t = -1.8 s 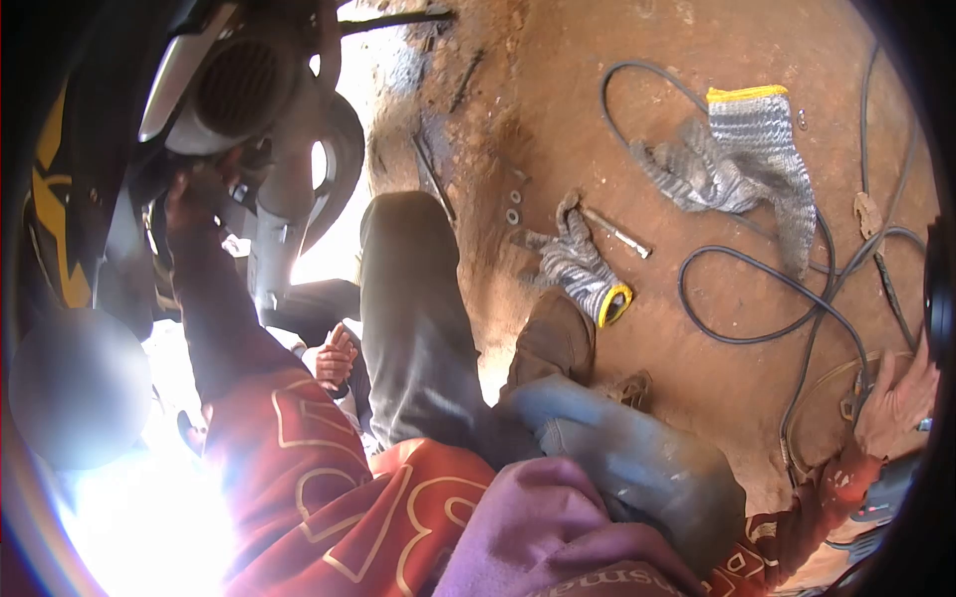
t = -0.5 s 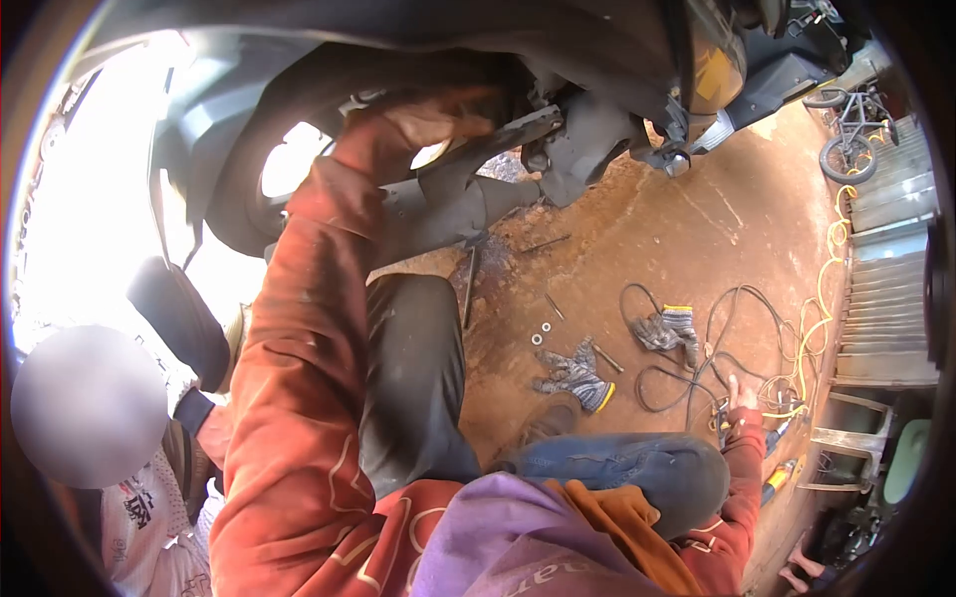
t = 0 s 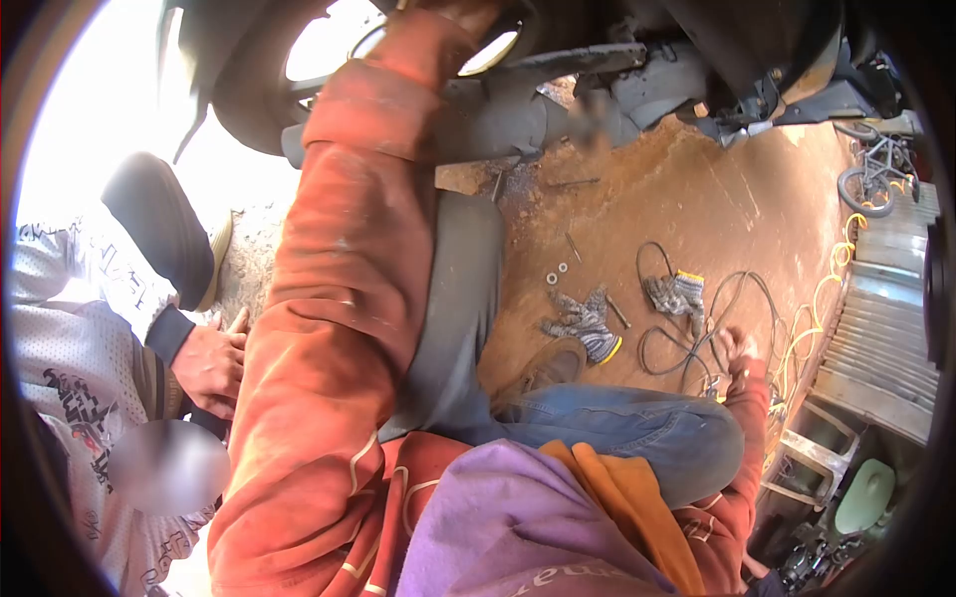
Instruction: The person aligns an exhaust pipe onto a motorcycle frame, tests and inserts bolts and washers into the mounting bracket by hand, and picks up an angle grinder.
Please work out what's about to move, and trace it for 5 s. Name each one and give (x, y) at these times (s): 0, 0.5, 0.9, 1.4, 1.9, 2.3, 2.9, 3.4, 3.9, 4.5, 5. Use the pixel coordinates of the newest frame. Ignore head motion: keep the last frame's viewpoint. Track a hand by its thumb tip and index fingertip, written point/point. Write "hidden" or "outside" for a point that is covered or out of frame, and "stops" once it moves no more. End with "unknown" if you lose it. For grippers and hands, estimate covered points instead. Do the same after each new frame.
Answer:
grey exhaust pipe with bracket: (471, 125) (471, 125) (471, 125) (471, 125) (471, 125) (471, 125) (471, 125) (471, 125) (471, 125) (506, 132) (515, 130)
left hand: (502, 36)/(493, 11) (391, 39)/(383, 23) (490, 215)/(492, 201) (494, 183)/(475, 169) (506, 118)/(483, 101) (476, 173)/(444, 165) (495, 236)/(473, 241) (432, 273)/(446, 282) (242, 321)/(306, 321) (600, 91)/(591, 43) (620, 73)/(622, 46)
right hand: (720, 331)/(725, 331) (710, 363)/(719, 359) (732, 350)/(747, 347) (732, 337)/(747, 335) (732, 334)/(748, 331) (731, 333)/(746, 330) (733, 345)/(747, 339) (731, 341)/(742, 337) (656, 309)/(647, 299) (629, 57)/(634, 54) (633, 64)/(636, 61)

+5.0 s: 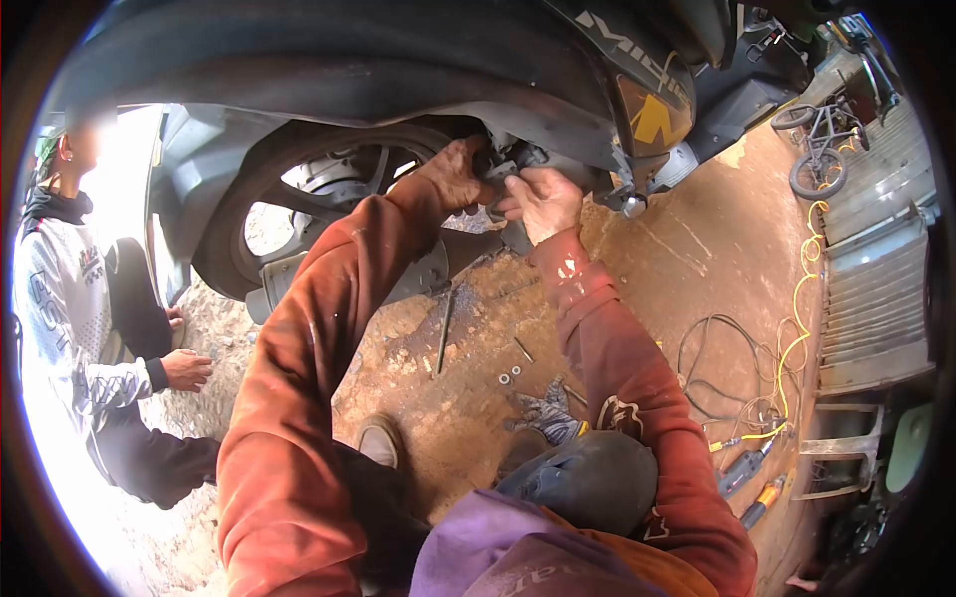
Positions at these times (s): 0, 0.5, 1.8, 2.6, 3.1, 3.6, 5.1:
grey exhaust pipe with bracket: (429, 266) (452, 277) (426, 270) (431, 262) (430, 264) (415, 267) (381, 272)
short silver bolt: (508, 179) (522, 199) (511, 188) (521, 190) (523, 192) (516, 183) (516, 185)
left hand: (493, 197)/(496, 166) (499, 216)/(470, 217) (476, 178)/(490, 148) (483, 212)/(475, 205) (482, 213)/(473, 203) (477, 195)/(467, 197) (235, 378)/(235, 363)
right hand: (508, 180)/(515, 174) (526, 198)/(535, 191) (519, 200)/(520, 207) (522, 205)/(524, 199) (522, 205)/(523, 197) (511, 192)/(523, 183) (513, 242)/(527, 184)

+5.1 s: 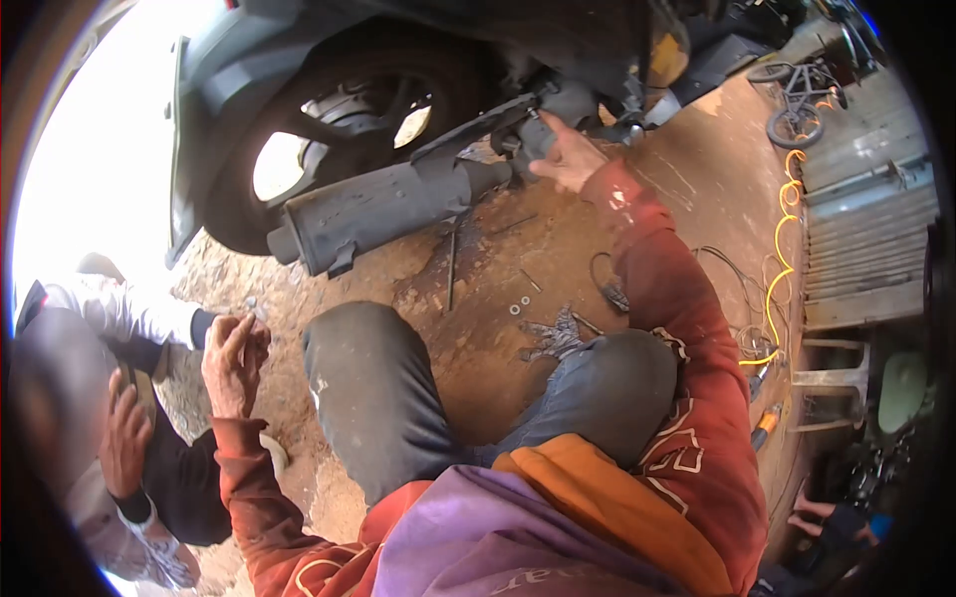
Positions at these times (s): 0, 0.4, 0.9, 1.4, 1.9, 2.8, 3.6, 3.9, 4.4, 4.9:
grey exhaust pipe with bracket: (400, 201) (400, 201) (400, 201) (430, 198) (443, 193) (461, 186) (353, 219) (454, 192) stops
left hand: (251, 338)/(250, 320) (263, 357)/(256, 354) (432, 133)/(431, 124) (440, 116)/(434, 108) (470, 145)/(441, 138) (497, 78)/(503, 71) (492, 75)/(476, 73) (478, 100)/(482, 91) (487, 88)/(494, 81) (488, 91)/(489, 89)
right hand: (534, 165)/(542, 113) (531, 138)/(537, 130) (531, 118)/(534, 126) (532, 119)/(530, 126) (529, 106)/(525, 115) (525, 115)/(526, 118) (513, 134)/(512, 134) (531, 114)/(531, 111) (525, 110)/(524, 115) (527, 106)/(529, 109)

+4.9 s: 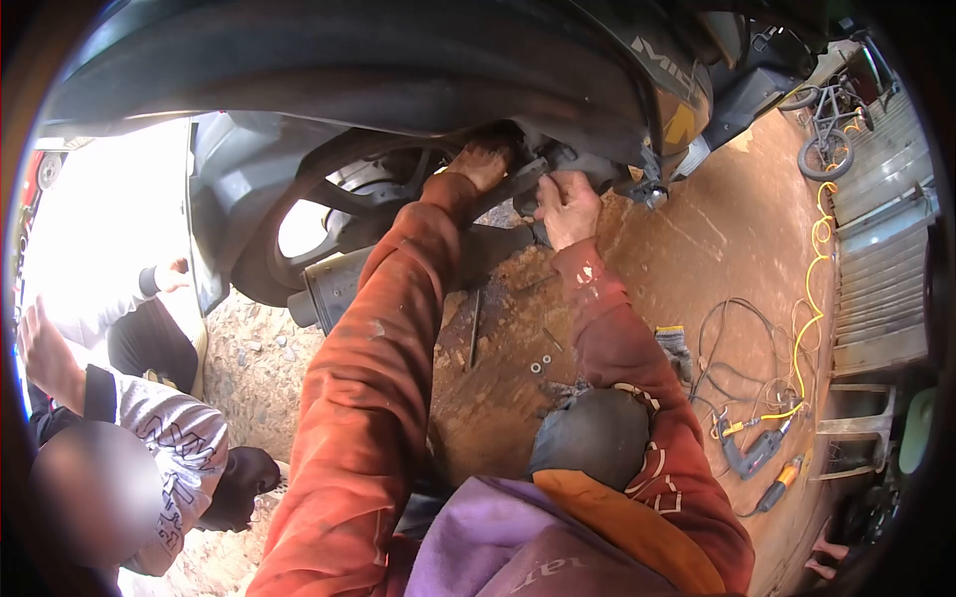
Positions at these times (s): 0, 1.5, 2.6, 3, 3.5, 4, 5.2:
grey exhaust pipe with bracket: (472, 254) (491, 250) (483, 253) (516, 291) stops
short silver bolt: (545, 175) (548, 177) (545, 184) (623, 309) (672, 402) (677, 358) (629, 367)
orange angle grinder: (780, 484) (780, 484) (780, 484) (780, 484) (780, 484) (780, 484) (730, 457)
left hand: (505, 159)/(508, 155) (505, 152)/(506, 155) (517, 195)/(503, 176) (551, 201)/(546, 192) (661, 411)/(651, 413) (671, 366)/(671, 363) (628, 371)/(628, 368)
right hand: (543, 176)/(546, 178) (545, 179)/(545, 174) (540, 197)/(547, 188) (635, 331)/(640, 320) (674, 419)/(678, 413) (767, 495)/(763, 515) (742, 466)/(729, 444)

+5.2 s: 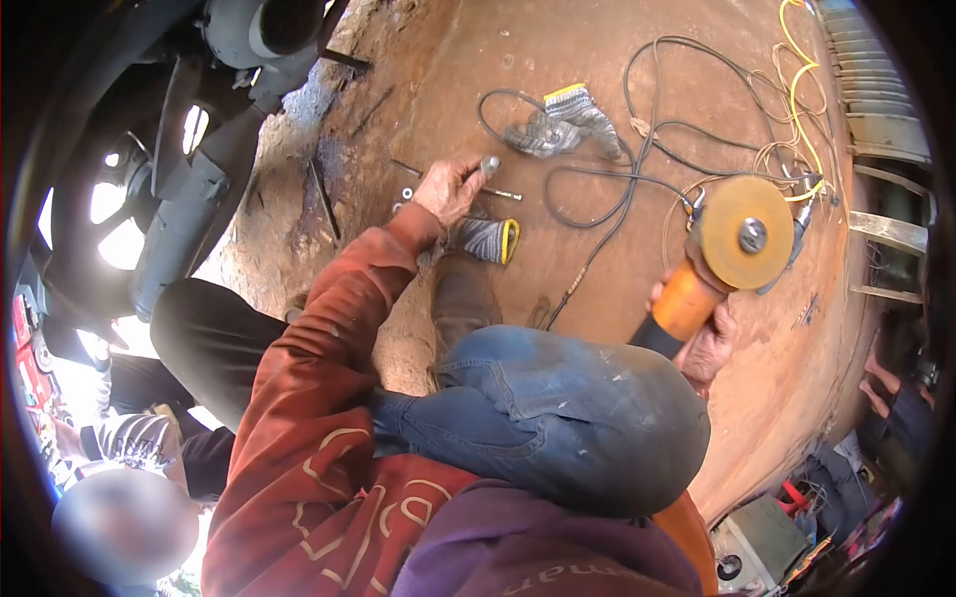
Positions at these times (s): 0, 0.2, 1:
short silver bolt: (488, 166) (489, 139) (483, 144)
orange angle grinder: (702, 284) (651, 250) (584, 237)
left hand: (485, 172)/(489, 168) (486, 147)/(489, 148) (479, 154)/(486, 139)
right hand: (722, 305)/(694, 260) (681, 284)/(653, 225) (630, 250)/(605, 170)

